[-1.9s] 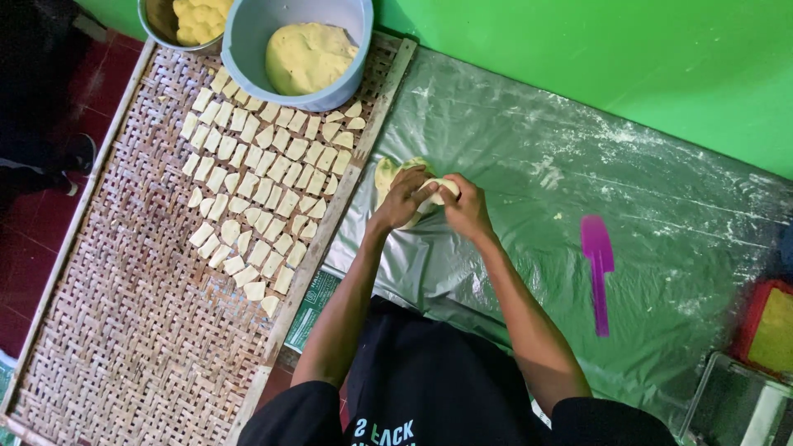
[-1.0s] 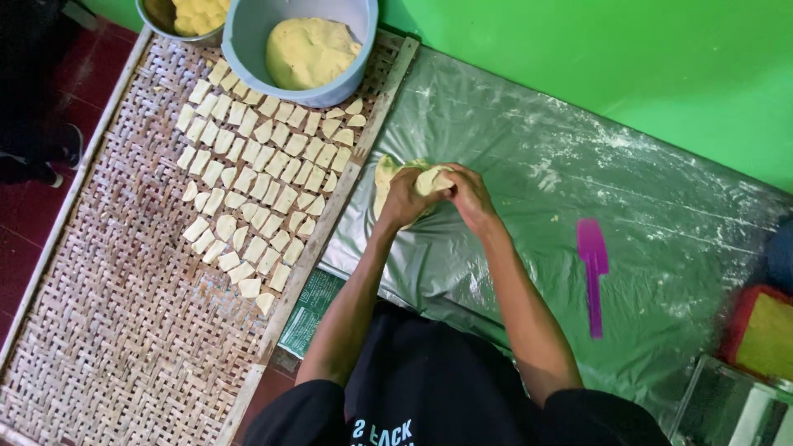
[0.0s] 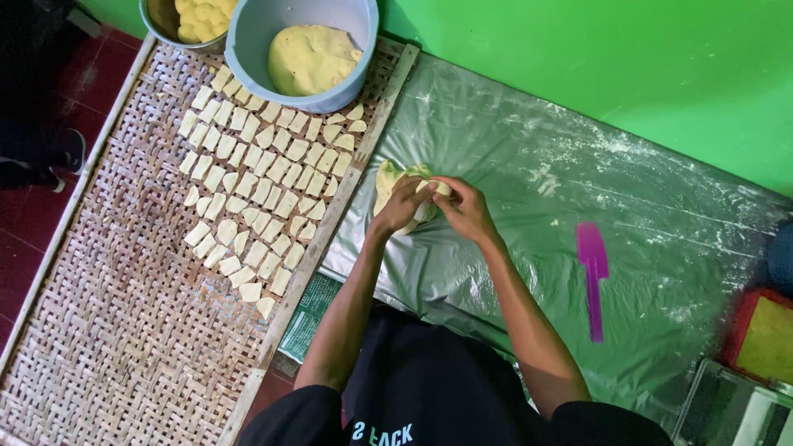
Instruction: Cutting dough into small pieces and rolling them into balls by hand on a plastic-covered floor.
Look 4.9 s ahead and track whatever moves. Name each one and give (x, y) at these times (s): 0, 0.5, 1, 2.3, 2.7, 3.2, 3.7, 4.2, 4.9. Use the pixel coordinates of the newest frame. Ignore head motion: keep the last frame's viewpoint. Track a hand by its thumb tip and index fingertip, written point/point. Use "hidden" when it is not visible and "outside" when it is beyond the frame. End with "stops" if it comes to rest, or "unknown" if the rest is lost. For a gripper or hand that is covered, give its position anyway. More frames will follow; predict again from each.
large pale yellow dough lump: (403, 191) (405, 191) (403, 192) (403, 190) (401, 189) (393, 186) (370, 187) (337, 182) (337, 182)
small dough ball: hidden hidden hidden (441, 215) (481, 227) (458, 227) (435, 227) hidden hidden
left hand: (433, 188)/(433, 194) (434, 186)/(431, 192) (429, 185)/(433, 196) (431, 189)/(425, 206) (428, 181)/(420, 202) (429, 181)/(424, 198) (408, 178)/(410, 171) (383, 176)/(407, 162) (356, 139)/(397, 138)
right hand: (434, 197)/(432, 180) (437, 191)/(436, 171) (429, 194)/(432, 180) (435, 212)/(442, 220) (462, 216)/(467, 236) (456, 206)/(445, 221) (444, 202)/(444, 197) (369, 192)/(386, 167) (371, 197)/(398, 161)

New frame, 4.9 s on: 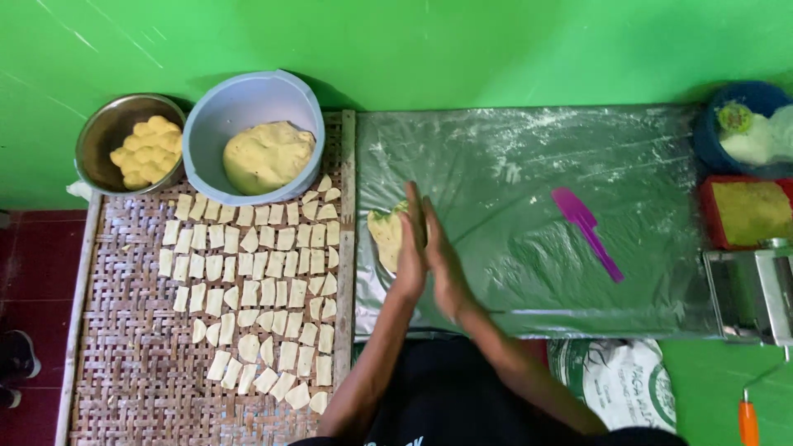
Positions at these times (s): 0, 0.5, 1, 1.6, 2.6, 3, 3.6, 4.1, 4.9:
left hand: (414, 191)/(423, 181) (416, 195)/(425, 181) (421, 200)/(430, 182) (428, 238)/(424, 203) (404, 205)/(404, 177) (417, 214)/(414, 187) (432, 234)/(438, 208) (424, 229)/(430, 203) (447, 236)/(450, 217)
right hand: (427, 240)/(425, 202) (412, 276)/(418, 219) (419, 261)/(415, 201) (452, 217)/(447, 179) (426, 259)/(422, 216) (428, 254)/(428, 216) (410, 236)/(420, 194) (450, 217)/(446, 187) (451, 223)/(452, 188)

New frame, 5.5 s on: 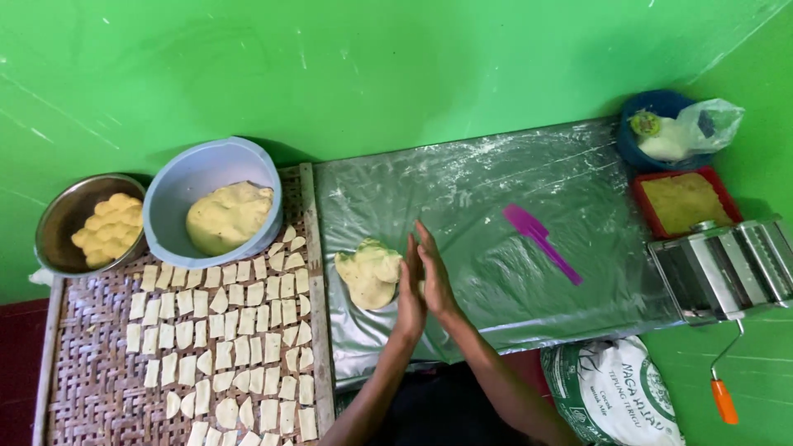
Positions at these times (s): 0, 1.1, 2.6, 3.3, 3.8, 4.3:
left hand: (403, 254)/(410, 234) (402, 242)/(401, 224) (416, 268)/(416, 250) (413, 260)/(434, 251) (394, 261)/(425, 252) (435, 282)/(429, 267)

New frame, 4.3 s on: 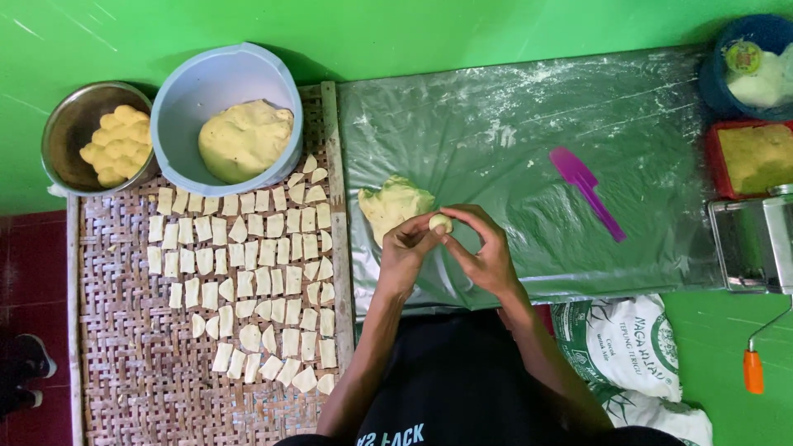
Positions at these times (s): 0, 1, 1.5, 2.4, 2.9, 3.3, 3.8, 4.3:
small dough ball: (440, 224) hidden hidden hidden hidden (444, 256) hidden hidden
left hand: (448, 230)/(441, 213) (435, 219)/(425, 199) (417, 189)/(439, 193) (415, 232)/(432, 205) (412, 211)/(421, 181) (417, 239)/(421, 201) (420, 222)/(417, 181) (391, 218)/(400, 178)
right hand: (439, 236)/(441, 211) (435, 226)/(437, 185) (430, 225)/(435, 182) (421, 239)/(417, 177) (416, 276)/(410, 191) (464, 209)/(450, 155) (437, 249)/(422, 178) (446, 240)/(429, 181)

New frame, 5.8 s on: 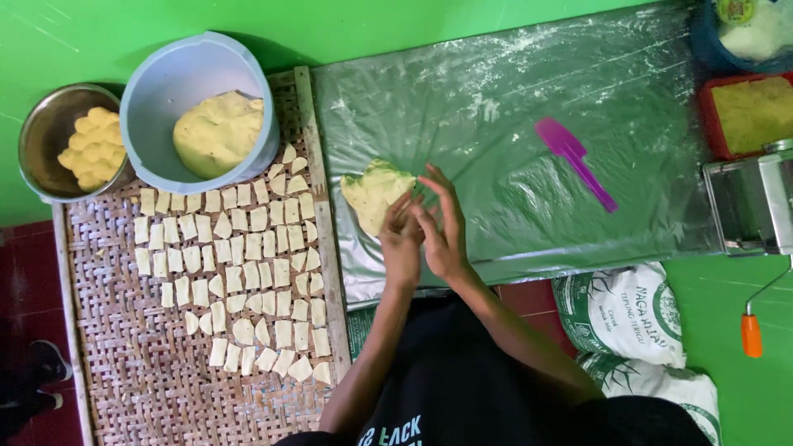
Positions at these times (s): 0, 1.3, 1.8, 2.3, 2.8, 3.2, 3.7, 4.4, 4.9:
small dough ball: hidden hidden (419, 244) (414, 241) (422, 240) (418, 238) (432, 221) (407, 111) (376, 88)
left hand: (416, 210)/(410, 191) (398, 176)/(416, 166) (407, 212)/(428, 212) (388, 211)/(428, 217) (422, 228)/(431, 227) (435, 240)/(434, 228) (443, 220)/(443, 223) (442, 190)/(404, 159) (439, 202)/(406, 163)
right hand: (415, 205)/(417, 174) (401, 234)/(403, 185) (432, 224)/(422, 195) (411, 259)/(409, 218) (417, 253)/(418, 228) (416, 252)/(410, 222) (425, 231)/(418, 206) (401, 123)/(402, 106) (372, 101)/(373, 78)

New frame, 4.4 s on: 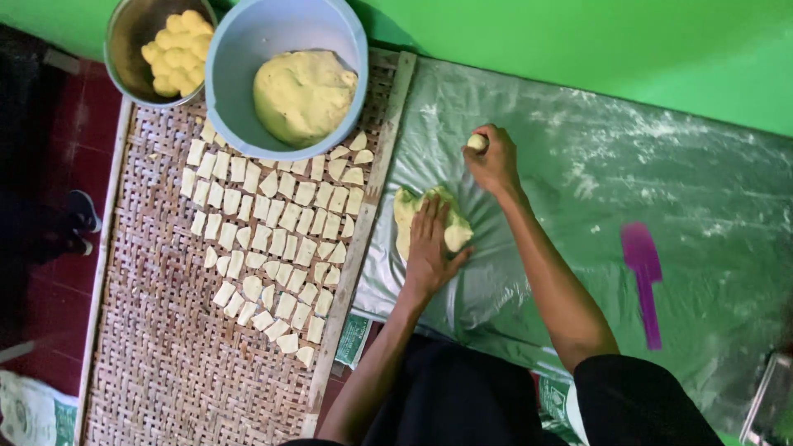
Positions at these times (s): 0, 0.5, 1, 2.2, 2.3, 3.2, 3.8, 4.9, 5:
small dough ball: (477, 142) (456, 105) (446, 106) stops
left hand: (472, 250)/(448, 203) (465, 253)/(450, 203) (463, 249)/(449, 201) (454, 245)/(454, 213) (455, 245)/(455, 213) (434, 222)/(426, 207) (432, 226)/(422, 206) (437, 228)/(414, 198) (435, 238)/(429, 203)
right hand: (466, 151)/(475, 134) (447, 116)/(458, 93) (462, 135)/(470, 120) (460, 245)/(463, 232) (461, 242)/(463, 229) (438, 247)/(442, 217) (455, 231)/(452, 221) (455, 255)/(448, 229) (451, 257)/(448, 230)

